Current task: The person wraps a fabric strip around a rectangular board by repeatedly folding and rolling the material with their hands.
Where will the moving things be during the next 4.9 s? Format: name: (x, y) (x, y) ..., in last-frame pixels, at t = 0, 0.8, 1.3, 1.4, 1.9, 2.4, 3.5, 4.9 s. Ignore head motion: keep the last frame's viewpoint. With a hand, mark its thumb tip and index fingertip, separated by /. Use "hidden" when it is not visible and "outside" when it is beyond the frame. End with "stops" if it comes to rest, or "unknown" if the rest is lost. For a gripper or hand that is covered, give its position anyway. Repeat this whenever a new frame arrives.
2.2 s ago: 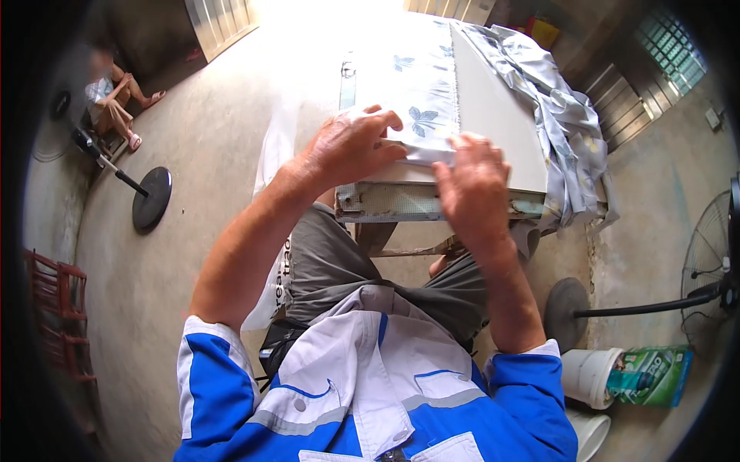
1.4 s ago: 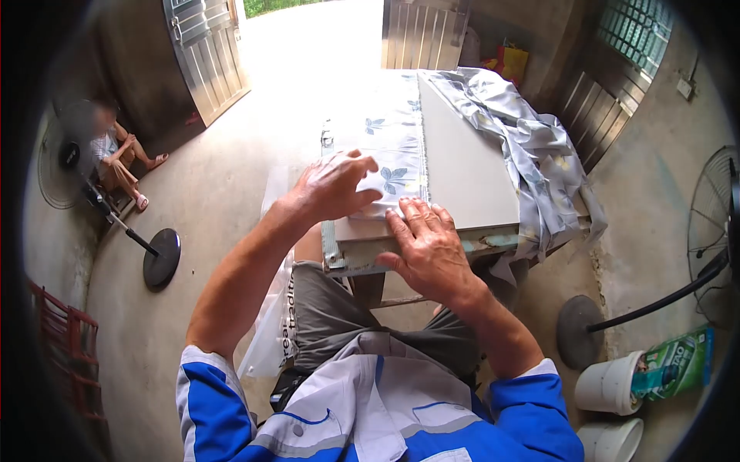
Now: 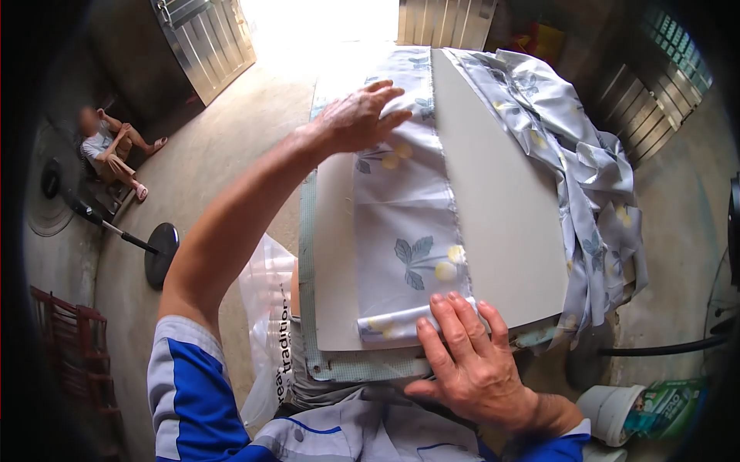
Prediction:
floral fabric strip wrapped around a board: (405, 214) (388, 174) (407, 191) (410, 185) (412, 178) (400, 240) (404, 269) (403, 252)
left hand: (409, 116)/(398, 92) (393, 75)/(362, 55) (416, 92)/(397, 71) (421, 88)/(398, 65) (387, 86)/(384, 64) (380, 328)/(394, 296) (384, 354)/(388, 331) (374, 304)/(359, 272)
right hand: (408, 387)/(426, 325) (384, 343)/(413, 263) (411, 381)/(430, 310) (407, 374)/(427, 300) (396, 341)/(423, 262) (391, 371)/(417, 311) (452, 343)/(448, 326) (452, 311)/(468, 291)

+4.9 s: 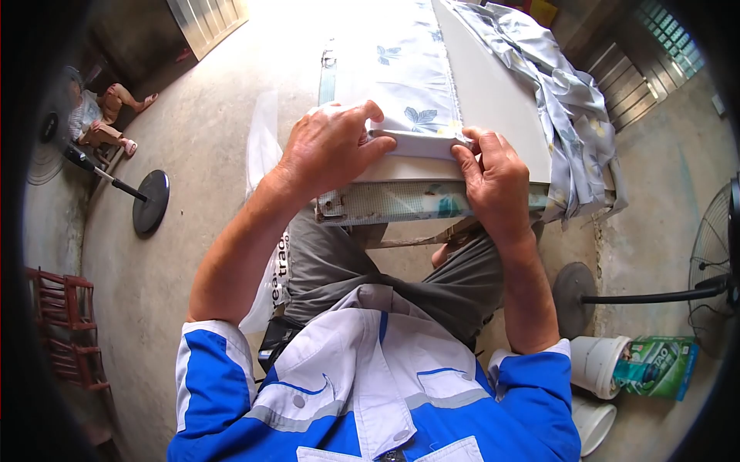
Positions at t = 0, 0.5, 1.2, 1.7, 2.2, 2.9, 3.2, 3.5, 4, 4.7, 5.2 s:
floral fabric strip wrapped around a board: (414, 95) (420, 86) (439, 63) (440, 67) (440, 78) (421, 110) (419, 105) (416, 104) (415, 99) (420, 95) (414, 96)
left hand: (387, 141)/(374, 119) (389, 143)/(368, 122) (423, 193)/(428, 141) (410, 220)/(403, 143) (403, 203)/(407, 165) (392, 177)/(403, 165) (383, 160)/(392, 138) (386, 152)/(386, 128) (395, 148)/(373, 123) (390, 148)/(366, 125) (421, 179)/(426, 141)
right hand: (456, 149)/(468, 132) (400, 180)/(415, 139) (407, 193)/(437, 139) (409, 195)/(435, 144) (433, 200)/(437, 165) (461, 186)/(459, 165) (465, 169)/(466, 145) (464, 162)/(468, 138) (455, 151)/(469, 132) (378, 208)/(411, 140) (410, 213)/(440, 152)

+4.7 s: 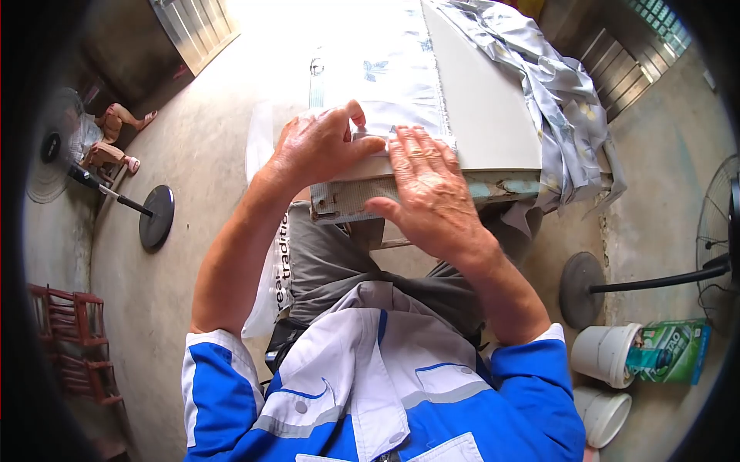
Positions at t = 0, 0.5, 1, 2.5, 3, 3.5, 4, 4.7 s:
left hand: (377, 145)/(353, 126) (408, 172)/(409, 135) (389, 179)/(393, 154) (374, 140)/(366, 121) (377, 138)/(359, 110) (380, 142)/(353, 117) (388, 154)/(391, 130) (389, 170)/(395, 147)
right hand: (369, 203)/(395, 136) (400, 206)/(425, 145) (428, 195)/(429, 158) (447, 146)/(456, 122) (428, 150)/(442, 121) (384, 199)/(410, 136) (400, 195)/(423, 141) (431, 175)/(427, 152)

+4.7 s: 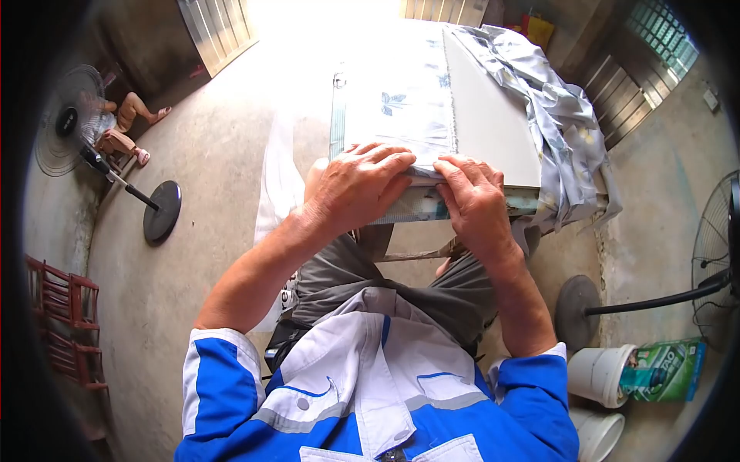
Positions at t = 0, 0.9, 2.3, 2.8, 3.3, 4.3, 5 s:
left hand: (404, 180)/(410, 159) (392, 169)/(396, 155) (398, 154)/(369, 130) (424, 172)/(423, 141) (408, 186)/(408, 158) (395, 160)/(393, 148) (398, 151)/(383, 126)
right hand: (440, 187)/(438, 165) (454, 173)/(454, 159) (379, 199)/(399, 149) (414, 200)/(437, 154) (428, 194)/(434, 160) (454, 166)/(453, 152) (449, 157)/(462, 141)

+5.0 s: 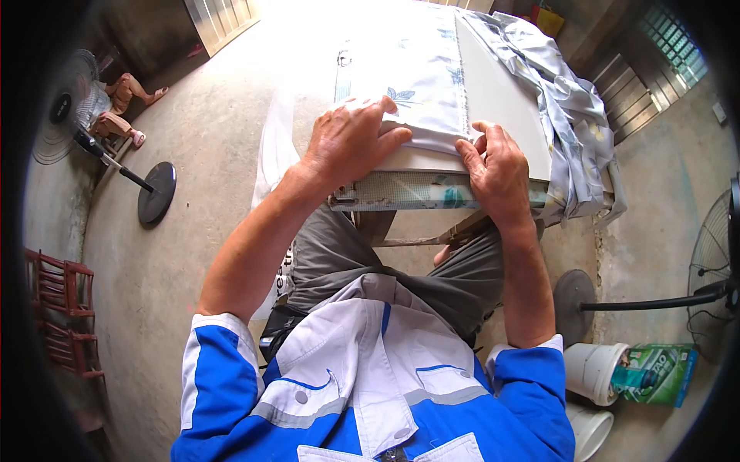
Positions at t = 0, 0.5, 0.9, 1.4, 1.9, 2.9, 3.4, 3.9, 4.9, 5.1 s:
left hand: (406, 134)/(390, 107) (405, 134)/(382, 116) (402, 132)/(381, 104) (412, 157)/(409, 134) (404, 172)/(412, 146) (400, 141)/(404, 125) (407, 137)/(391, 111) (404, 136)/(385, 112) (424, 171)/(424, 141) (420, 174)/(423, 144)
right hand: (460, 143)/(473, 128) (380, 186)/(402, 131) (419, 191)/(444, 139) (420, 186)/(442, 138) (456, 173)/(454, 150) (464, 154)/(464, 139) (465, 149)/(474, 132) (381, 176)/(401, 128) (428, 185)/(449, 142) (431, 187)/(448, 146)

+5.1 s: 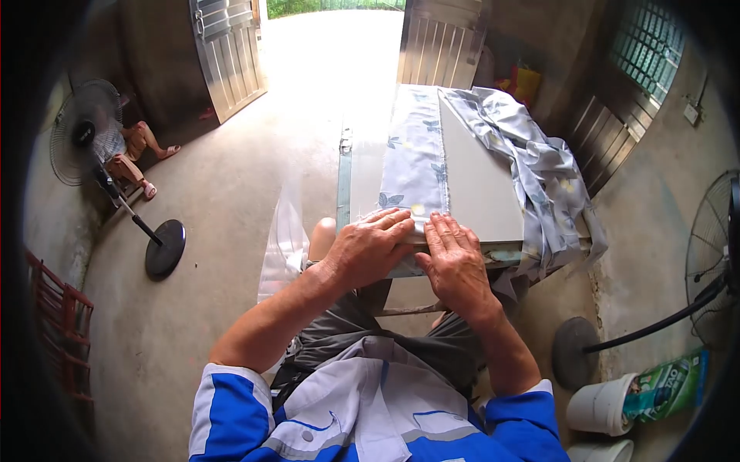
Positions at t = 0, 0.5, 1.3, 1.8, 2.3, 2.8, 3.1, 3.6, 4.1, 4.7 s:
left hand: (408, 247)/(410, 222) (405, 241)/(409, 228) (393, 226)/(397, 208) (394, 217)/(387, 195) (394, 218)/(375, 197) (394, 217)/(374, 200) (406, 227)/(409, 213) (402, 248)/(404, 228) (394, 231)/(398, 218) (393, 219)/(388, 198)
right hand: (418, 257)/(430, 222) (443, 242)/(438, 225) (445, 229)/(448, 213) (443, 219)/(453, 204) (431, 224)/(446, 206) (408, 251)/(433, 209) (412, 249)/(433, 211) (445, 247)/(435, 225) (444, 234)/(443, 220) (442, 220)/(451, 203)

